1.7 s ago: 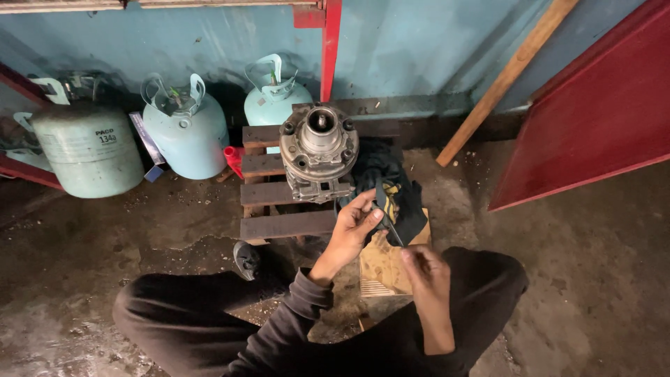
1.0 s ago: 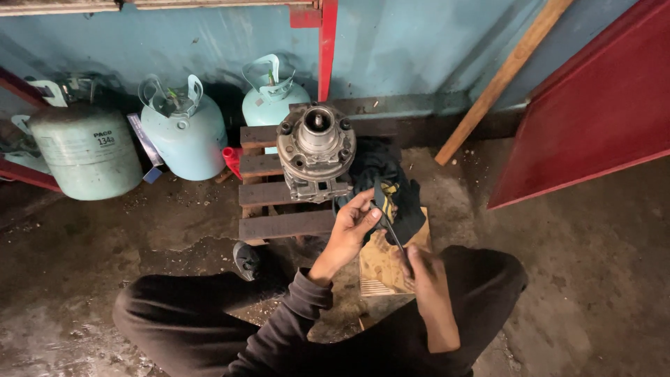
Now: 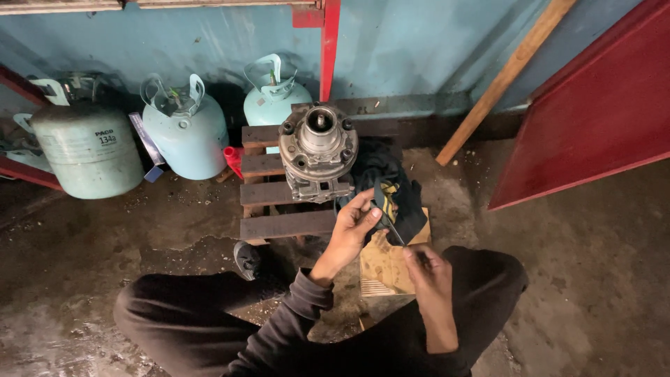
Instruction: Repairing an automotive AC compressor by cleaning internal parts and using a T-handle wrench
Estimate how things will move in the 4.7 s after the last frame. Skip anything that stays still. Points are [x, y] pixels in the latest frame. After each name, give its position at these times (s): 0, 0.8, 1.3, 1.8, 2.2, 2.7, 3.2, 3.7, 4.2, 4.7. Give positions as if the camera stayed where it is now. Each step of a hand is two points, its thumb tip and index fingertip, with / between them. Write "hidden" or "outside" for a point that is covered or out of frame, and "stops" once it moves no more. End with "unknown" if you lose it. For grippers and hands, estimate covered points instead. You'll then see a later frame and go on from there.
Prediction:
long metal bolt: [397, 235] [396, 237] [397, 236] [419, 245] [431, 244] [434, 242] [417, 252] [415, 254] [357, 194] [305, 143]
dark rag with yellow print: [389, 194] [391, 194] [391, 194] [390, 194] [382, 186] [375, 202] stops
left hand: [379, 211]/[386, 191] [379, 212]/[387, 192] [380, 212]/[387, 192] [378, 200]/[375, 184] [397, 210]/[382, 184] [397, 223]/[399, 214] [410, 229]/[413, 232] [353, 249]/[337, 255] [263, 202]/[250, 191] [247, 181]/[235, 166]
right hand: [406, 253]/[401, 258] [407, 253]/[397, 263] [405, 255]/[400, 259] [423, 263]/[436, 263] [432, 263]/[440, 264] [442, 267]/[436, 270] [429, 280]/[425, 284] [437, 280]/[431, 282] [380, 208]/[378, 193] [320, 146]/[323, 134]

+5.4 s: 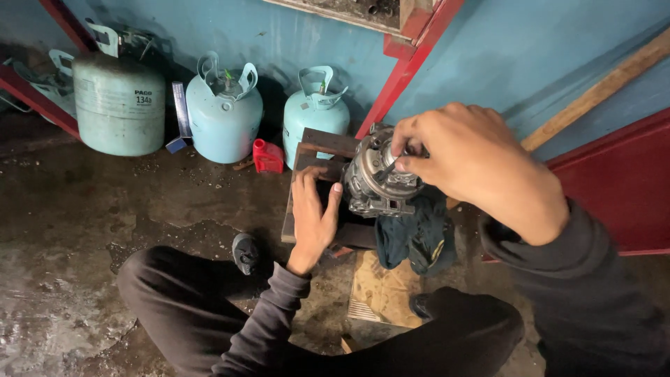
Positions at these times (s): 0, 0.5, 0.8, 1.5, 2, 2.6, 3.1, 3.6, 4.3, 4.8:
left hand: [339, 188]/[325, 170] [341, 188]/[327, 170] [341, 188]/[327, 171] [343, 185]/[331, 173] [343, 185]/[331, 173] [342, 192]/[332, 173] [359, 207]/[354, 174] [369, 256]/[363, 270] [387, 268]/[387, 271] [338, 178]/[325, 152]
right hand: [404, 163]/[399, 150] [403, 177]/[391, 160] [402, 172]/[390, 159] [385, 176]/[400, 176] [377, 168]/[391, 176] [461, 181]/[477, 185] [472, 257]/[473, 250] [532, 283]/[510, 292] [487, 294]/[479, 291] [519, 185]/[495, 207]

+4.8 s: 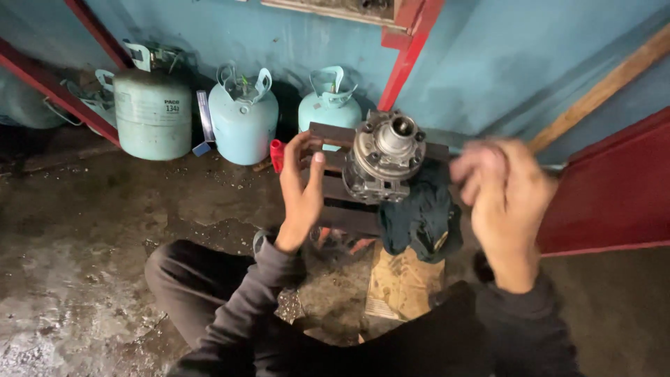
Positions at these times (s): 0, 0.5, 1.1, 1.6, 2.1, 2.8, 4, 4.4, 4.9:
green hex key: outside outside outside outside outside [552, 289] [464, 281] [453, 227] [477, 150]
left hand: [323, 159]/[311, 135] [328, 155]/[306, 129] [325, 151]/[306, 129] [324, 153]/[306, 131] [321, 154]/[306, 132] [319, 154]/[309, 137] [333, 152]/[324, 134] stops
right hand: [483, 151]/[464, 175] outside outside outside outside [559, 312]/[550, 300] [468, 302]/[458, 292] [460, 251]/[459, 239] [488, 178]/[489, 164]

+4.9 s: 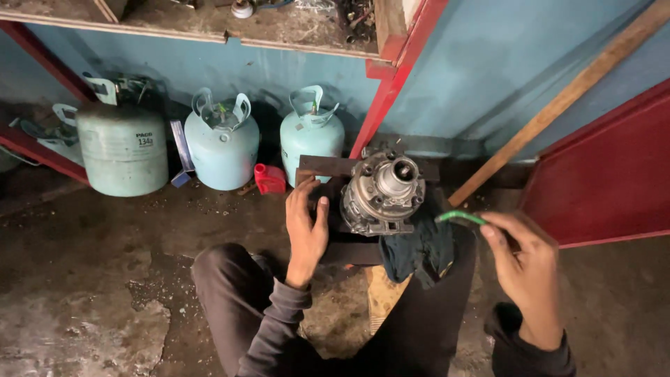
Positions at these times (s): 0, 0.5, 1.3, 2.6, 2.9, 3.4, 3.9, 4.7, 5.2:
green hex key: [468, 217] [452, 204] [446, 208] [433, 236] [461, 227] [461, 165] [470, 174] [449, 228] [472, 200]
left hand: [326, 201]/[318, 182] [333, 195]/[331, 183] [330, 202]/[327, 190] [426, 204]/[438, 202] [430, 203]/[444, 198] [440, 202]/[456, 186] [442, 195]/[460, 168] [435, 199]/[439, 195] [441, 198]/[442, 189]
right hand: [483, 229]/[483, 215] [468, 219]/[460, 210] [461, 231]/[458, 215] [420, 281]/[422, 259] [480, 266]/[477, 236] [474, 155]/[466, 145] [500, 167]/[495, 159] [460, 280]/[463, 255] [506, 216]/[499, 198]

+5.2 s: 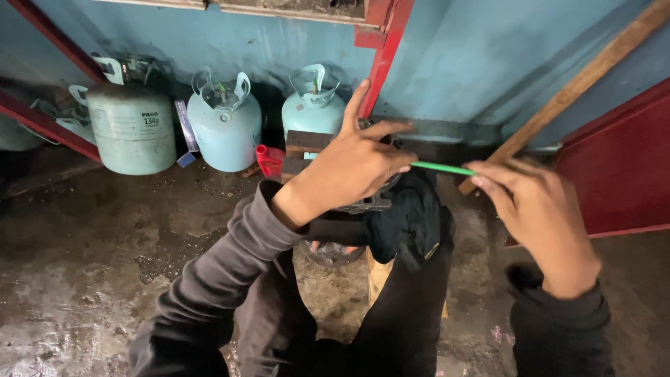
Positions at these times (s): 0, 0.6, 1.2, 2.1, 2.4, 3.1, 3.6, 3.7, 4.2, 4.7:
green hex key: [442, 168] [415, 128] [432, 160] [379, 154] [382, 154] [384, 153] [431, 178] [433, 173] [421, 186] [420, 200]
left hand: [406, 167]/[409, 158] [406, 165]/[395, 164] [417, 158]/[418, 158] [326, 133]/[344, 142] [322, 127]/[341, 136] [319, 130]/[340, 139] [407, 169]/[412, 157] [399, 180]/[391, 131] [376, 205]/[347, 121] [374, 206]/[348, 125]
right hand: [479, 184]/[472, 165] [437, 107]/[419, 92] [419, 176]/[433, 177] [395, 176]/[392, 178] [398, 174]/[388, 176] [403, 175]/[396, 171] [426, 188]/[427, 182] [416, 182]/[417, 174] [389, 182]/[391, 173] [389, 187]/[391, 180]

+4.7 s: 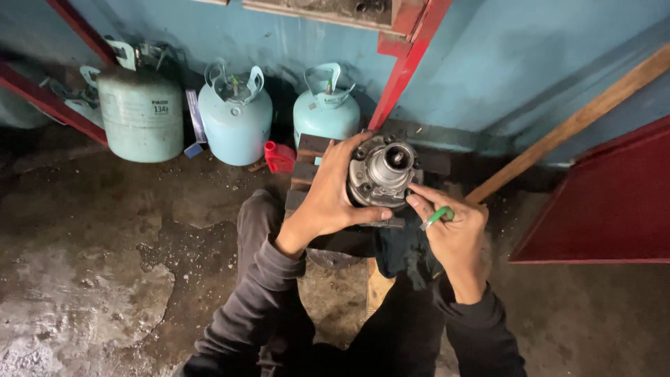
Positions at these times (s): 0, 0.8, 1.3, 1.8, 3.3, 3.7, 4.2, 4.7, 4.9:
green hex key: [442, 214] [447, 188] [471, 171] [491, 168] [422, 199] [421, 202] [422, 203] [440, 217] [440, 217]
left hand: [393, 217]/[372, 131] [392, 217]/[376, 131] [392, 215]/[373, 130] [388, 216]/[367, 131] [349, 22]/outside outside outside outside [259, 48]/[256, 37]
right hand: [409, 198]/[412, 191] [391, 206]/[417, 151] [439, 179]/[442, 150] [484, 167]/[466, 174] [431, 214]/[432, 207] [426, 222]/[426, 198] [423, 231]/[430, 209] [471, 214]/[484, 188] [477, 201]/[470, 162]

